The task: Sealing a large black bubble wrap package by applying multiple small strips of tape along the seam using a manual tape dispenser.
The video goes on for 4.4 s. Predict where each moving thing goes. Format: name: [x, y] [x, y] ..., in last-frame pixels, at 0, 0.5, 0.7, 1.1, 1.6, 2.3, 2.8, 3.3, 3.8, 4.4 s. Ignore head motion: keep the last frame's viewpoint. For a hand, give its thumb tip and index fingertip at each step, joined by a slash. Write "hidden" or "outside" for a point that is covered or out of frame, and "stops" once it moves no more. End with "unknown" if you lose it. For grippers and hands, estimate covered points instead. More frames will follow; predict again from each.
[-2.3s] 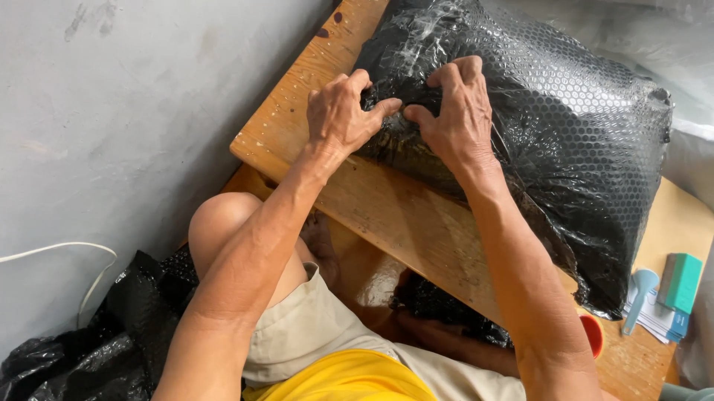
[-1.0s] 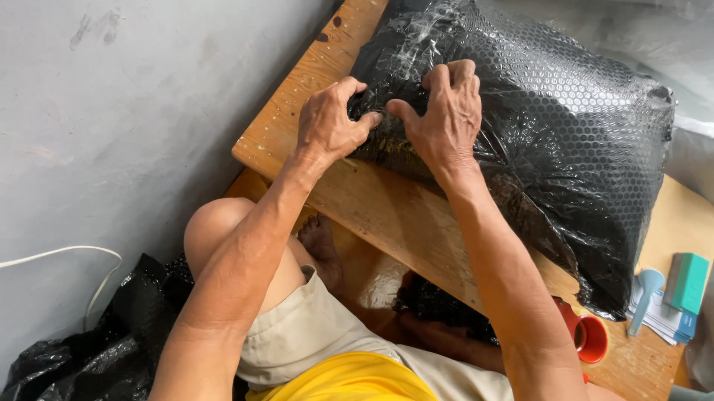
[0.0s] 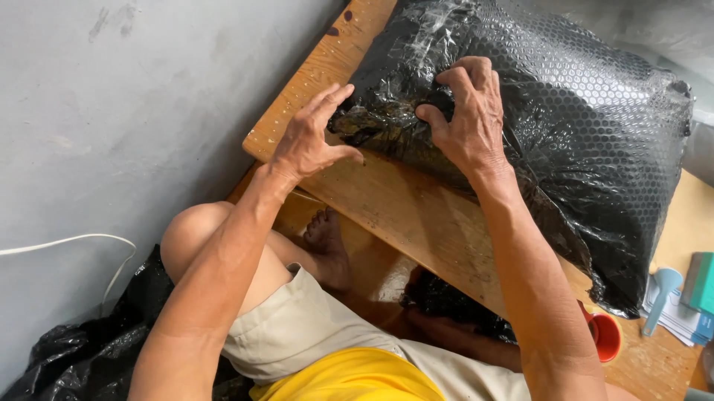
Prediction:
large black bubble wrap package: [530, 125] [535, 126] [539, 125] [540, 125] [545, 199] stops
red tape dispenser: [597, 333] [597, 333] [597, 333] [597, 333] [580, 333] [523, 359] [468, 352] [463, 357] [465, 362] [505, 341]
clear tape strip: hidden hidden hidden hidden hidden hidden hidden [451, 299] [473, 292] [531, 344]
left hand: [368, 163]/[352, 86] [373, 142]/[358, 98] [373, 142]/[360, 101] [350, 149]/[358, 105] [477, 185]/[506, 158] [497, 292]/[478, 280] [474, 307]/[462, 294] [460, 275]/[452, 256] [477, 257]/[471, 236] outside
right hand: [418, 108]/[441, 81] [411, 109]/[443, 82] [386, 113]/[445, 77] [525, 215]/[553, 202] [542, 343]/[582, 342] [500, 373]/[511, 363] [453, 368]/[453, 359] [445, 371]/[446, 375] [447, 374]/[446, 379] [488, 372]/[483, 364]

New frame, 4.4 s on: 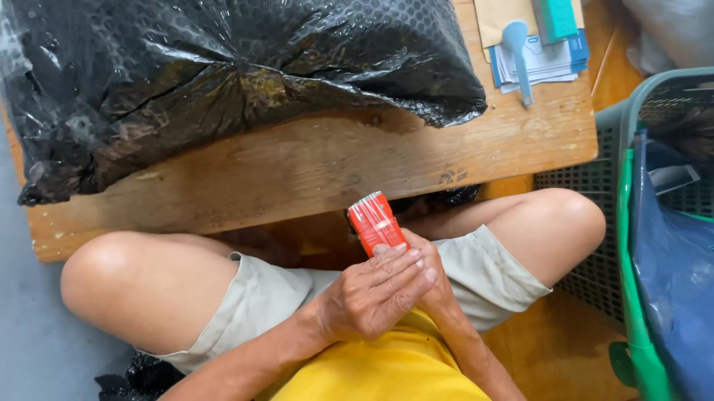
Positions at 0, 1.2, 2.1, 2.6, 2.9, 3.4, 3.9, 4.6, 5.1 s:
large black bubble wrap package: [234, 56] [234, 56] [234, 56] [234, 56] [234, 56] [234, 56] [234, 56] [234, 56] outside
red tape dispenser: [376, 225] [487, 168] stops
clear tape strip: [377, 223] [312, 177] [195, 185] [264, 165] [281, 180] [168, 111] [147, 90] [148, 85] [159, 84]
left hand: [420, 293]/[428, 273] [263, 179]/[257, 151] [220, 192]/outside [213, 173]/[182, 88] [210, 182]/[252, 113] [130, 126]/[9, 85] [112, 109]/[9, 83] [125, 105]/[13, 75] [155, 96]/outside
right hand: [387, 258]/[382, 253] [344, 181]/[330, 172] [251, 185]/[260, 187] [291, 162]/[293, 150] [301, 184]/[302, 166] [222, 95]/[238, 43] [202, 67]/[198, 60] [194, 76]/[194, 66] [181, 84]/outside

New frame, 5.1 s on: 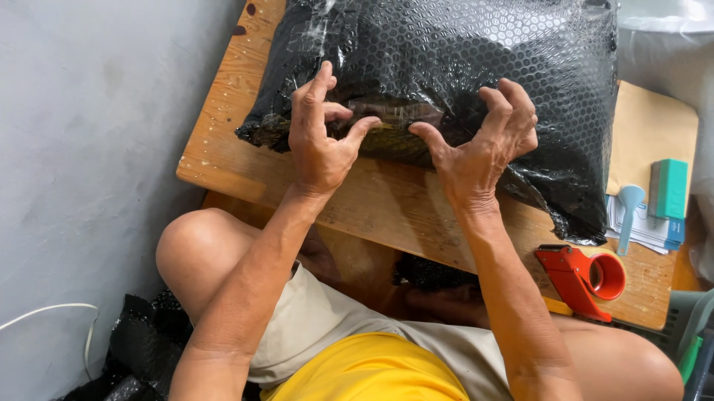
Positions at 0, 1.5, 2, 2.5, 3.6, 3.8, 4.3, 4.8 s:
left hand: [377, 119]/[327, 68] [358, 87]/[354, 69] [349, 90]/[344, 65] [347, 105]/[343, 63] [392, 113]/[347, 58] [382, 108]/[346, 58] [367, 104]/[341, 67] [355, 90]/[330, 43]
right hand: [405, 120]/[478, 88] [409, 94]/[449, 64] [352, 95]/[413, 41] [337, 108]/[394, 42] [412, 124]/[455, 44] [442, 129]/[452, 51] [416, 88]/[445, 55] [429, 81]/[450, 42]

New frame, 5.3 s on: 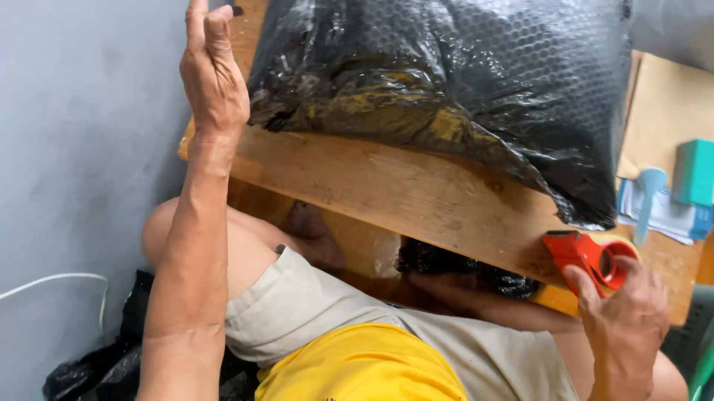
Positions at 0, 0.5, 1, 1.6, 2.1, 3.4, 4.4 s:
large black bubble wrap package: [441, 56] [409, 57] [440, 94] stops
red tape dispenser: [587, 260] [553, 240] [443, 265] [425, 277] [429, 282] [546, 249] [541, 254]
clear tape strip: hidden hidden hidden hidden [416, 233] [503, 248] [374, 199]
left hand: [217, 25]/outside [251, 134]/[213, 110] [355, 213]/[366, 194] [415, 228]/[413, 223] [416, 210]/[401, 199] [470, 249]/[471, 214] [323, 218]/[274, 177]
right hand: [570, 271]/[613, 262] [531, 253]/[567, 251] [438, 289]/[440, 277] [420, 293]/[423, 294] [415, 303]/[422, 302] [522, 264]/[551, 265] [400, 201]/[404, 201]

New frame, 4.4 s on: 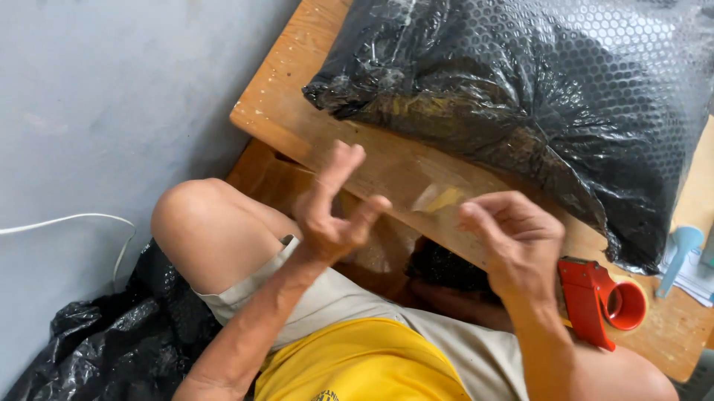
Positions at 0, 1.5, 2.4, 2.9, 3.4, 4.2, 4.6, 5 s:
large black bubble wrap package: [535, 89] [504, 60] [505, 77] [514, 78] [510, 76] [512, 78] [514, 66] [510, 73]
clear tape strip: [437, 199] [326, 90] [331, 84] hidden hidden hidden hidden hidden
left hand: [391, 202]/[357, 151] [367, 119]/[319, 74] [352, 102]/[304, 63] [335, 60]/[320, 69] [329, 67]/[322, 67] [332, 98]/[337, 88] [331, 92]/[337, 78] [336, 100]/[341, 72]
right hand: [463, 207]/[467, 208] [338, 84]/[321, 59] [351, 82]/[367, 78] [357, 75]/[370, 54] [355, 106]/[352, 81] [360, 105]/[354, 83] [348, 103]/[352, 86] [347, 102]/[356, 82]

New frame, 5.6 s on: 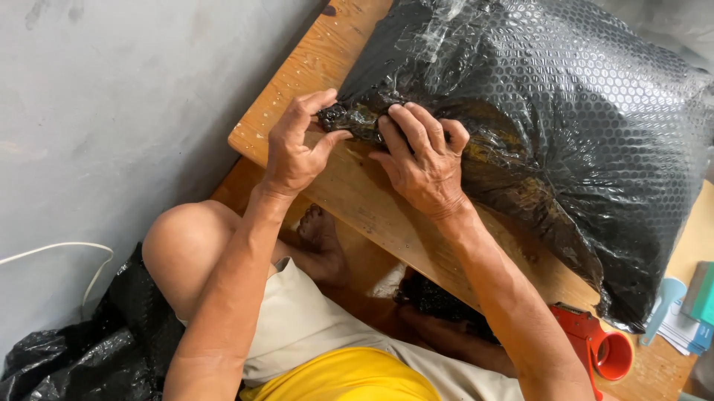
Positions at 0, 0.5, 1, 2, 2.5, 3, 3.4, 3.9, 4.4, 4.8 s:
large black bubble wrap package: [535, 128] [542, 127] [543, 124] [590, 162] [598, 169] [573, 164] [579, 167] [574, 204] stops
red tape dispenser: [591, 345] [591, 345] [591, 345] [591, 345] [591, 345] [599, 351] [557, 363] [497, 375] [476, 369] [477, 370]
left hand: [351, 132]/[336, 93] [340, 122]/[359, 107] [364, 112]/[333, 103] [616, 306]/[618, 296] [627, 302]/[640, 295] [625, 301]/[628, 276] [635, 313]/[632, 288] [547, 319]/[532, 308] [533, 315]/[509, 299] [502, 336]/[480, 301]
right hand: [369, 150]/[380, 119] [372, 136]/[374, 121] [376, 136]/[375, 125] [601, 330]/[622, 334] [613, 322]/[627, 330] [558, 353]/[603, 358] [540, 378]/[560, 373] [488, 386]/[490, 375] [465, 381]/[469, 371] [466, 383]/[470, 373]

